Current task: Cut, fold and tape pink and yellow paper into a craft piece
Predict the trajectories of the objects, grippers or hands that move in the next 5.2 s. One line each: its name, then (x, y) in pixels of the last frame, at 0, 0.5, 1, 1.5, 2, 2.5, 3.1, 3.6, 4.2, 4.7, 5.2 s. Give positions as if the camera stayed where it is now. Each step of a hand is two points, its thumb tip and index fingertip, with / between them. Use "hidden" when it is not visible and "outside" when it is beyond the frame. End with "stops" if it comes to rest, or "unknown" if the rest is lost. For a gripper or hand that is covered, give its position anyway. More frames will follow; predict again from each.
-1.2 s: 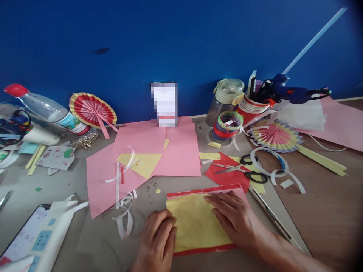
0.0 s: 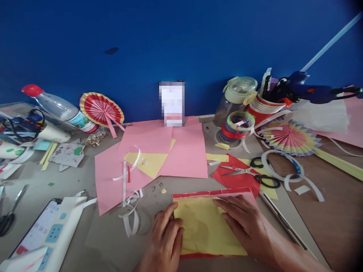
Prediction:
right hand: (227, 212)/(212, 203) (226, 212)/(211, 202) (226, 212)/(211, 202) (224, 212)/(211, 201) (225, 210)/(210, 201) (224, 209)/(210, 202) (223, 208)/(210, 202) (222, 208)/(211, 204) (223, 207)/(213, 203) (230, 205)/(218, 200) (250, 197)/(233, 194)

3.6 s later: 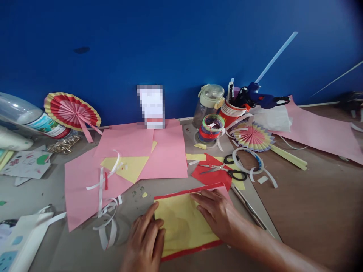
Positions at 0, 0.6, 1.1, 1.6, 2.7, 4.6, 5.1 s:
yellow paper sheet: (183, 223) (184, 223) (184, 222) (185, 223) (186, 212) stops
left hand: (160, 229)/(164, 225) (161, 228)/(164, 225) (160, 227)/(164, 225) (160, 228)/(163, 224) (157, 233)/(157, 213) (170, 222)/(172, 215) (159, 215)/(172, 211)
right hand: (200, 205)/(191, 202) (201, 204)/(192, 201) (207, 201)/(198, 198) (222, 192)/(208, 190) (202, 222)/(196, 219) unknown

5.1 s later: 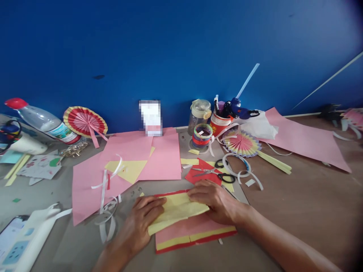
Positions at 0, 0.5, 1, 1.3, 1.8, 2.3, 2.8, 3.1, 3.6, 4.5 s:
yellow paper sheet: (178, 210) (178, 201) (174, 189) (172, 185) (171, 183) (172, 192) (173, 201) (175, 208) (177, 215) (177, 218)
silver utility knife: (235, 199) (235, 199) (235, 199) (235, 199) (235, 199) (235, 199) (243, 197) (267, 202) (217, 195) (207, 199)
left hand: (154, 214)/(166, 210) (156, 206)/(165, 203) (154, 196)/(152, 197) (155, 194)/(148, 179) (160, 195)/(147, 175) unknown
right hand: (207, 203)/(190, 205) (203, 198)/(189, 199) (193, 192)/(189, 185) (193, 188)/(190, 168) (192, 187)/(192, 164) (232, 193)/(228, 182) (257, 208)/(245, 203) (294, 214)/(277, 210) (232, 206)/(224, 203) (231, 201)/(215, 199)

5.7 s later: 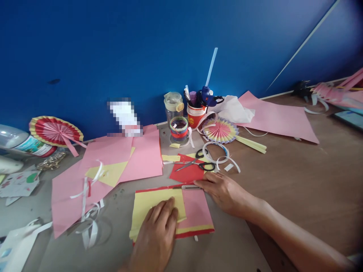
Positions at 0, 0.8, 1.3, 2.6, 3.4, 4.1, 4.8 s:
yellow paper sheet: (158, 210) (158, 209) (158, 209) (161, 178) stops
left hand: (174, 221)/(178, 211) (168, 218)/(176, 219) (167, 217)/(175, 218) (169, 164)/(174, 163) (177, 204)/(187, 182) (177, 207)/(187, 183) (168, 187)/(181, 173)
right hand: (209, 188)/(194, 186) (210, 191)/(195, 188) (210, 190)/(195, 187) (210, 191)/(196, 189) (210, 192)/(195, 187) (217, 194)/(200, 190) (223, 197)/(203, 188)

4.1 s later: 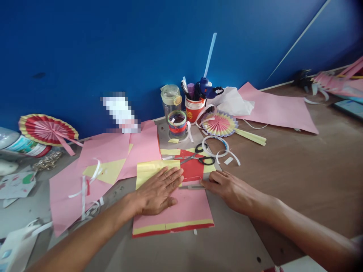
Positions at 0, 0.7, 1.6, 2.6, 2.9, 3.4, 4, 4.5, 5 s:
pink paper with red and yellow borders: (175, 209) (175, 209) (175, 199) (174, 200) (173, 202) stops
silver utility knife: (194, 187) (197, 183) (194, 177) (189, 181) (189, 182) (185, 183) (190, 181) (194, 175) (193, 176)
left hand: (177, 202)/(186, 178) (168, 183)/(181, 169) (161, 177)/(170, 163) (164, 178)/(176, 173) (165, 178)/(176, 173) (165, 179)/(176, 173) (163, 177)/(174, 173) (159, 178)/(170, 162) (152, 168)/(159, 169)
right hand: (218, 188)/(200, 185) (223, 191)/(203, 182) (215, 183)/(199, 176) (209, 186)/(194, 180) (207, 186)/(193, 180) (204, 187)/(189, 181) (212, 187)/(196, 181) (212, 181)/(198, 174) (210, 181)/(197, 175)

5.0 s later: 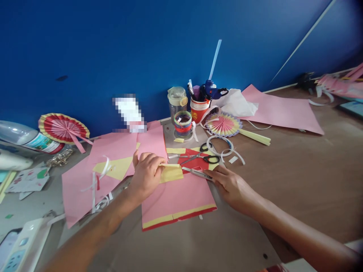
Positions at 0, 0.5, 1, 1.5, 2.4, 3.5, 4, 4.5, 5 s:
yellow paper sheet: (163, 172) (161, 177) (166, 181) (175, 181) (175, 179) (171, 181) (172, 181) (172, 186) (172, 199)
pink paper with red and yellow borders: (178, 197) (176, 197) (179, 208) (193, 211) (191, 213) (192, 212) (192, 210) (192, 210) (193, 207)
silver utility knife: (199, 173) (197, 171) (189, 174) (195, 178) (197, 192) (196, 196) (206, 194) (204, 194) (203, 191)
left hand: (160, 165)/(165, 166) (153, 172)/(160, 174) (162, 175)/(168, 178) (168, 171)/(173, 174) (170, 176)/(174, 166) (174, 196)/(184, 186) (167, 185)/(176, 171) (164, 178)/(171, 179) (165, 191)/(173, 195)
right hand: (216, 178)/(202, 172) (211, 176)/(197, 170) (205, 178)/(193, 170) (201, 179)/(190, 172) (212, 194)/(199, 190) (214, 192)/(201, 193) (228, 194)/(213, 195) (226, 196)/(211, 196) (224, 193)/(214, 197)

